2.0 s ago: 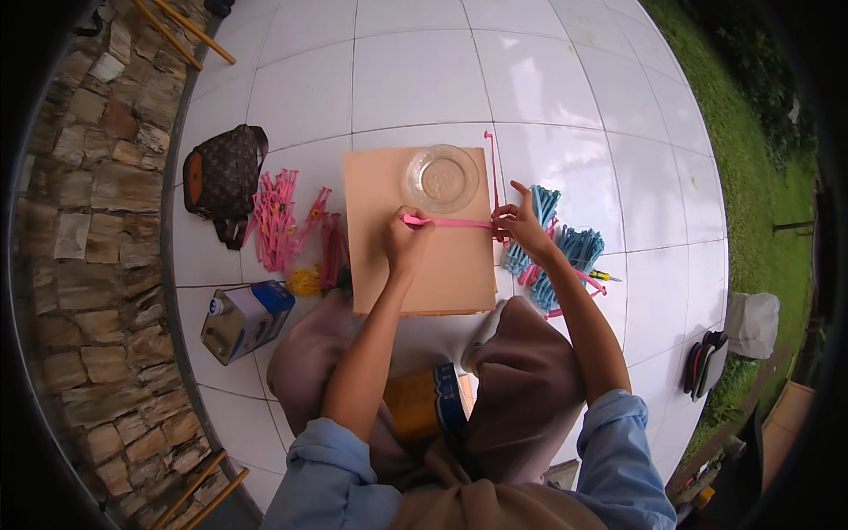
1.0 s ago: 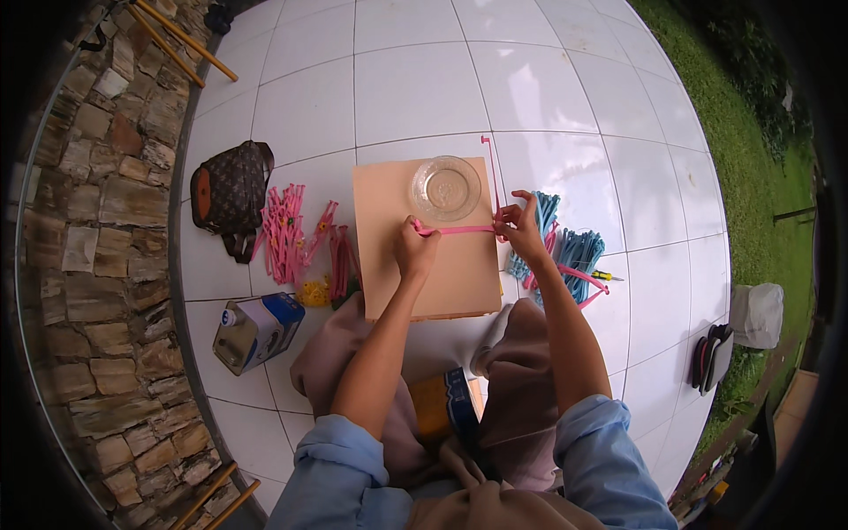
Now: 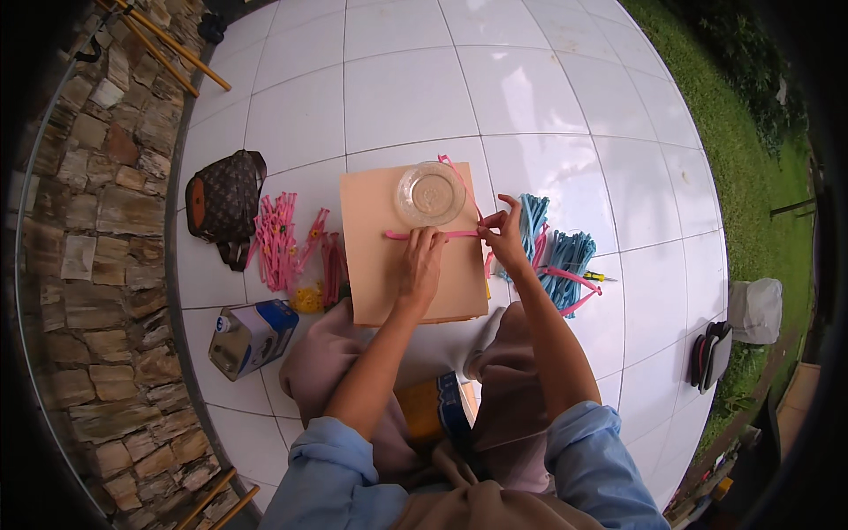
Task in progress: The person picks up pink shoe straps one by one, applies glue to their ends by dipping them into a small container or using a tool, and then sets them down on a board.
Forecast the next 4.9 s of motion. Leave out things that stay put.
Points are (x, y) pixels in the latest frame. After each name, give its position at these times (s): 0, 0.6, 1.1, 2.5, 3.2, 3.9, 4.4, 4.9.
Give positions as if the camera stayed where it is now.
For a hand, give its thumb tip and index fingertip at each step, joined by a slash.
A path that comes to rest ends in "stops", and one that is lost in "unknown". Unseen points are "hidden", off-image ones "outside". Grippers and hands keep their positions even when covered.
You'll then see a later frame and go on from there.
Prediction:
pink shoe strap pair: (478, 233) (484, 235) (483, 234) (478, 232) (476, 234) (482, 233) (482, 233) (521, 222)
left hand: (440, 251)/(450, 235) (439, 261)/(461, 232) (443, 263)/(456, 234) (442, 269)/(450, 243) (444, 270)/(451, 241) (443, 268)/(450, 238) (442, 261)/(449, 239) (480, 270)/(473, 242)
right hand: (479, 230)/(498, 199) (486, 224)/(503, 205) (487, 221)/(503, 201) (486, 224)/(454, 197) (489, 226)/(458, 197) (496, 241)/(476, 235) (487, 226)/(491, 204) (526, 211)/(576, 163)

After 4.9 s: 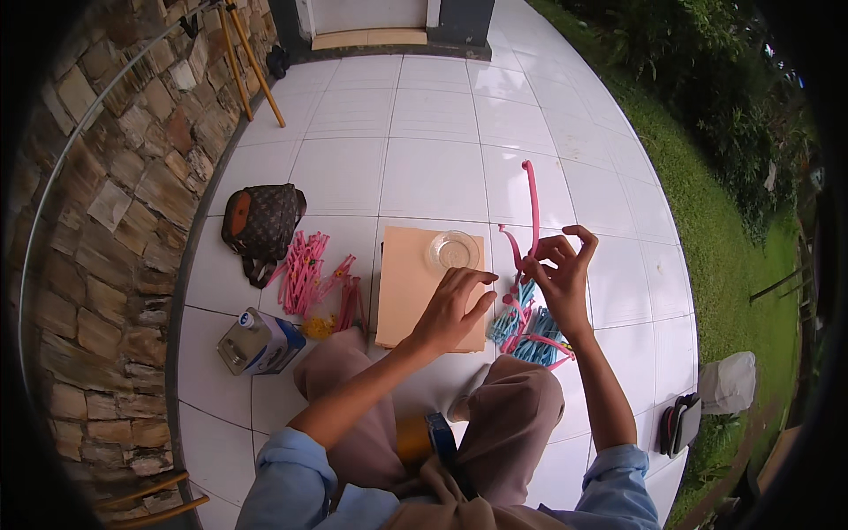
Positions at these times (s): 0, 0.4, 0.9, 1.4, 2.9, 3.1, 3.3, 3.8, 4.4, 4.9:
pink shoe strap pair: (525, 265) (354, 192) (341, 284) (349, 299) hidden hidden hidden hidden hidden hidden
pink shoe strap pair: hidden hidden hidden hidden (565, 345) (604, 301) (628, 245) (569, 268) (563, 262) (540, 270)
left hand: (494, 296)/(492, 278) (360, 202)/(345, 195) (343, 271)/(335, 268) (346, 278)/(344, 274) (558, 339)/(563, 332) (576, 284)/(578, 263) (565, 255)/(565, 238) (580, 271)/(580, 248) (563, 272)/(547, 270) (528, 245)/(519, 271)
right hand: (529, 258)/(561, 232) (440, 240)/(456, 230) (336, 290)/(356, 259) (351, 296)/(360, 284) (569, 348)/(581, 332) (606, 304)/(626, 285) (636, 257)/(655, 238) (572, 260)/(571, 232) (623, 259)/(667, 237) (635, 267)/(674, 237)

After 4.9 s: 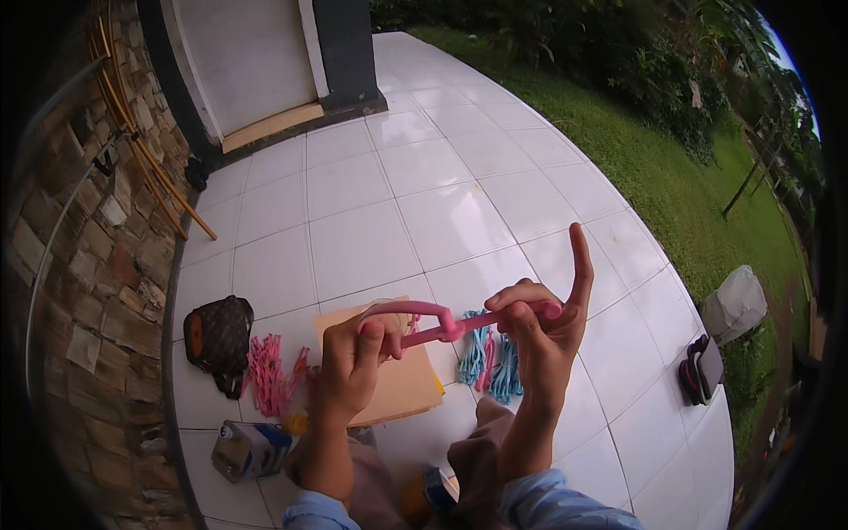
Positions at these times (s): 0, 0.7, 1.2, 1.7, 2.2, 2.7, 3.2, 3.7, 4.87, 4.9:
pink shoe strap pair: (413, 334) (413, 340) (457, 328) (429, 336) stops
left hand: (386, 318)/(397, 340) (439, 325)/(428, 326) (403, 340)/(365, 275) (388, 335)/(378, 328) (399, 349)/(392, 344) (387, 360)/(396, 351) (395, 369)/(399, 349) stops
right hand: (517, 296)/(575, 232) (458, 295)/(440, 259) (429, 331)/(436, 277) (445, 355)/(433, 315) (436, 346)/(442, 325) (434, 341)/(444, 323) (434, 343)/(443, 321) (435, 346)/(443, 324) (438, 343)/(443, 331) (438, 343)/(442, 331)

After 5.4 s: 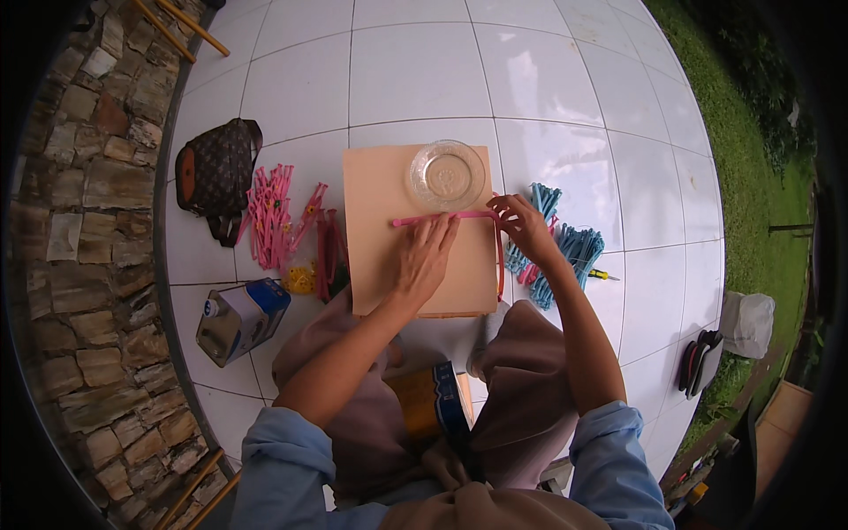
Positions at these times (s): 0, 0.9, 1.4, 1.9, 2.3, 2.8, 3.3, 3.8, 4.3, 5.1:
pink shoe strap pair: (493, 216) (486, 216) (487, 217) (488, 216) (486, 216) (491, 216) (535, 234) (796, 276) (593, 288) (632, 488)
left hand: (440, 246)/(457, 214) (447, 248)/(459, 217) (448, 246)/(457, 219) (447, 247)/(458, 217) (447, 246)/(457, 218) (447, 247)/(458, 219) (422, 249)/(417, 242) (674, 343)/(710, 439) (578, 273)/(599, 267) (615, 441)/(622, 412)
right hand: (500, 221)/(491, 204) (491, 220)/(457, 182) (507, 230)/(477, 212) (508, 230)/(472, 211) (508, 229)/(473, 210) (499, 220)/(501, 192) (543, 231)/(558, 207) unknown

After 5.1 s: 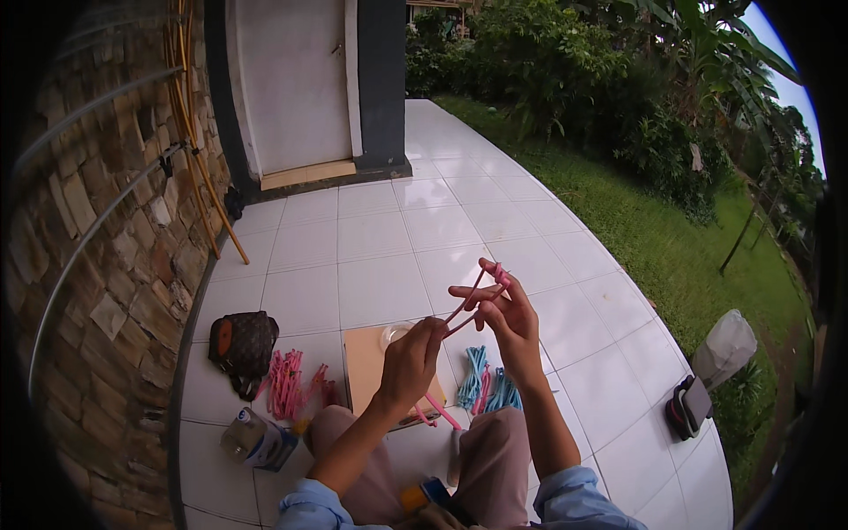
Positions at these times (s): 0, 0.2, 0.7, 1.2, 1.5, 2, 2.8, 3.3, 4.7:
pink shoe strap pair: (444, 329) (433, 342) (464, 348) (461, 359) (445, 365) (437, 366) stops
left hand: (438, 328)/(441, 327) (435, 334)/(451, 342) (401, 312)/(416, 311) (409, 363)/(401, 363) (395, 375)/(385, 374) (387, 378)/(385, 374) (387, 377)/(395, 372) (394, 384)/(399, 374) (402, 383)/(418, 368)
right hand: (477, 303)/(491, 256) (469, 312)/(509, 247) (490, 317)/(478, 295) (464, 359)/(464, 330) (448, 367)/(447, 337) (439, 367)/(437, 340) (439, 366)/(438, 339) (437, 366)/(442, 339) (437, 359)/(446, 335)

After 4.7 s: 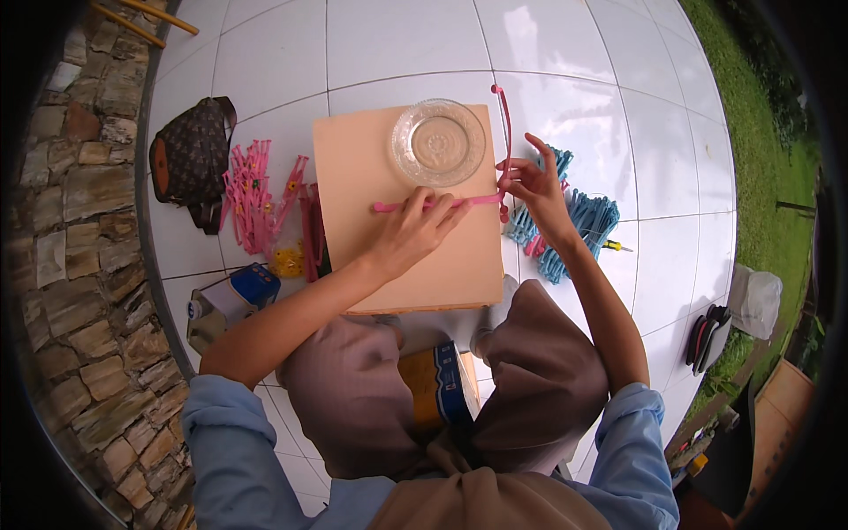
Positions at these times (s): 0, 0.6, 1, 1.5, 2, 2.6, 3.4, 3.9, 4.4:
pink shoe strap pair: (500, 197) (500, 197) (501, 197) (501, 197) (499, 197) (558, 245) (160, 331) (317, 220) hidden
left hand: (431, 222)/(465, 198) (428, 222)/(459, 199) (431, 224)/(458, 198) (429, 226)/(458, 199) (428, 223)/(451, 201) (443, 214)/(450, 218) (129, 307)/(119, 303) (312, 211)/(303, 202) (249, 218)/(254, 189)
right hand: (504, 182)/(527, 134) (504, 186)/(510, 145) (506, 202)/(480, 197) (506, 201)/(477, 200) (503, 196)/(500, 169) (567, 237)/(597, 194) (180, 321)/(133, 258) (320, 214)/(329, 187) (287, 245)/(270, 207)

